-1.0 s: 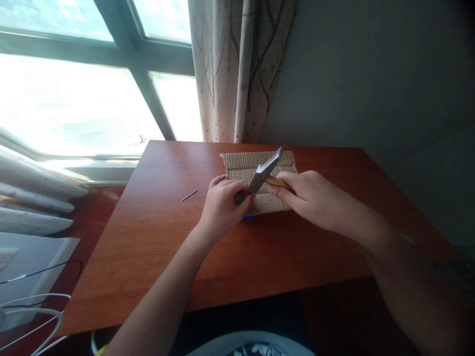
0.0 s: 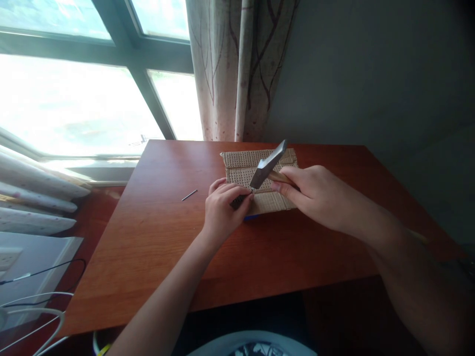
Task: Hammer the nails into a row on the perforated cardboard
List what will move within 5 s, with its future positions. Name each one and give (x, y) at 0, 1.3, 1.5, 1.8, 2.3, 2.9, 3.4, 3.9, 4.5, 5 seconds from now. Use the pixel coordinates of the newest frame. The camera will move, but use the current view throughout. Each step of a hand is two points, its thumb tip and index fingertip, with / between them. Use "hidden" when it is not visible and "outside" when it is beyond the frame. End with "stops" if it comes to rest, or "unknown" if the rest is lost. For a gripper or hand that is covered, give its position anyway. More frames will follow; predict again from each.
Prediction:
hammer with wooden handle: (275, 175) (270, 183) (277, 176) (272, 182) (273, 180) (268, 187) (270, 187) (312, 184) (389, 177) (387, 177)
left hand: (251, 197)/(250, 200) (250, 197)/(250, 200) (251, 197)/(251, 200) (251, 200)/(251, 195) (242, 205)/(241, 187) (245, 205)/(242, 187) (245, 205)/(242, 186) (241, 201)/(238, 183) (193, 194)/(190, 190) (195, 195)/(194, 197)
right hand: (273, 185)/(290, 195) (271, 189)/(284, 199) (272, 185)/(285, 197) (271, 190)/(283, 201) (271, 188)/(282, 200) (266, 194)/(276, 203) (266, 194)/(274, 203) unknown

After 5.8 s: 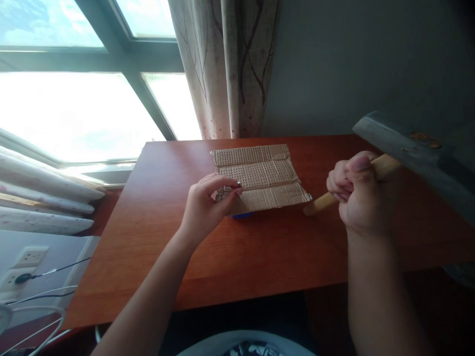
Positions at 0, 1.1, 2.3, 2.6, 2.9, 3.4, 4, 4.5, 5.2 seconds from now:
hammer with wooden handle: (380, 168) (374, 168) (275, 180) (244, 173) (216, 176) (208, 178) (216, 177) (216, 186) (213, 187)
left hand: (240, 190)/(237, 188) (240, 191)/(240, 193) (241, 193)/(242, 194) (241, 193)/(242, 195) (241, 194)/(242, 195) (242, 194)/(243, 195) (243, 195)/(244, 195) (242, 195)/(244, 196) (242, 201)/(235, 191)
right hand: (354, 157)/(360, 186) (353, 158)/(361, 188) (271, 189)/(288, 199) (264, 179)/(281, 193) (252, 181)/(273, 195) (252, 181)/(274, 196) (254, 181)/(276, 195) (254, 187)/(273, 200) (256, 188)/(271, 200)

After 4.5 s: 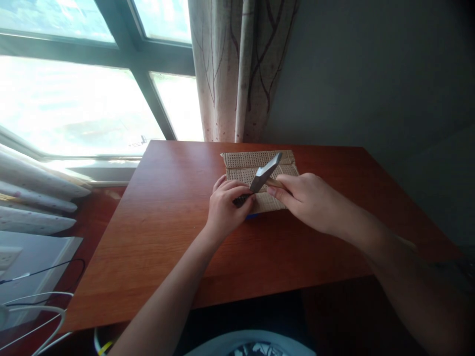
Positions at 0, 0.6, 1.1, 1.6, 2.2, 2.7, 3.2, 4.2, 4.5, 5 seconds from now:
hammer with wooden handle: (273, 183) (273, 184) (272, 185) (320, 186) (329, 210) (318, 210) (316, 216) stops
left hand: (253, 196)/(254, 198) (252, 202)/(246, 192) (253, 202)/(247, 187) (252, 202)/(251, 190) (234, 188)/(235, 179) (230, 183)/(226, 176) (229, 183)/(227, 176) (235, 183)/(234, 174) (235, 186)/(235, 177) (235, 186)/(235, 179)
right hand: (270, 188)/(286, 202) (270, 189)/(283, 202) (269, 194)/(276, 204) (310, 173)/(312, 179) (313, 183)/(318, 181) (300, 185)/(301, 182) (297, 184)/(294, 182) (295, 183)/(292, 178) (301, 192)/(296, 194) (282, 201)/(269, 217)

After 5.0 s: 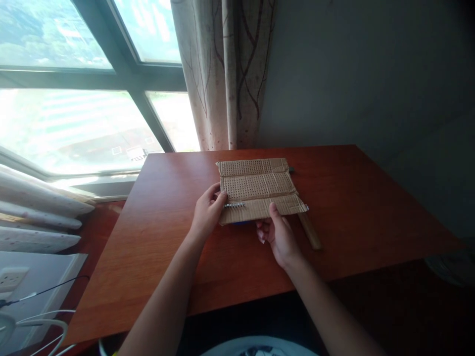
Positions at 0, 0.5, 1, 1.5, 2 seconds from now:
perforated cardboard sheet: (258, 189) (263, 189) (324, 169) (330, 167) (331, 167)
small blue box: (241, 223) (264, 198) (282, 179) (305, 185) (302, 181)
left hand: (227, 193)/(228, 186) (233, 193)/(233, 184) (288, 178)/(286, 166) (308, 172)/(302, 167) (254, 187)/(256, 191)
right hand: (273, 204)/(263, 220) (266, 205)/(265, 216) (322, 189)/(326, 199) (337, 177)/(336, 190) (263, 204)/(261, 206)

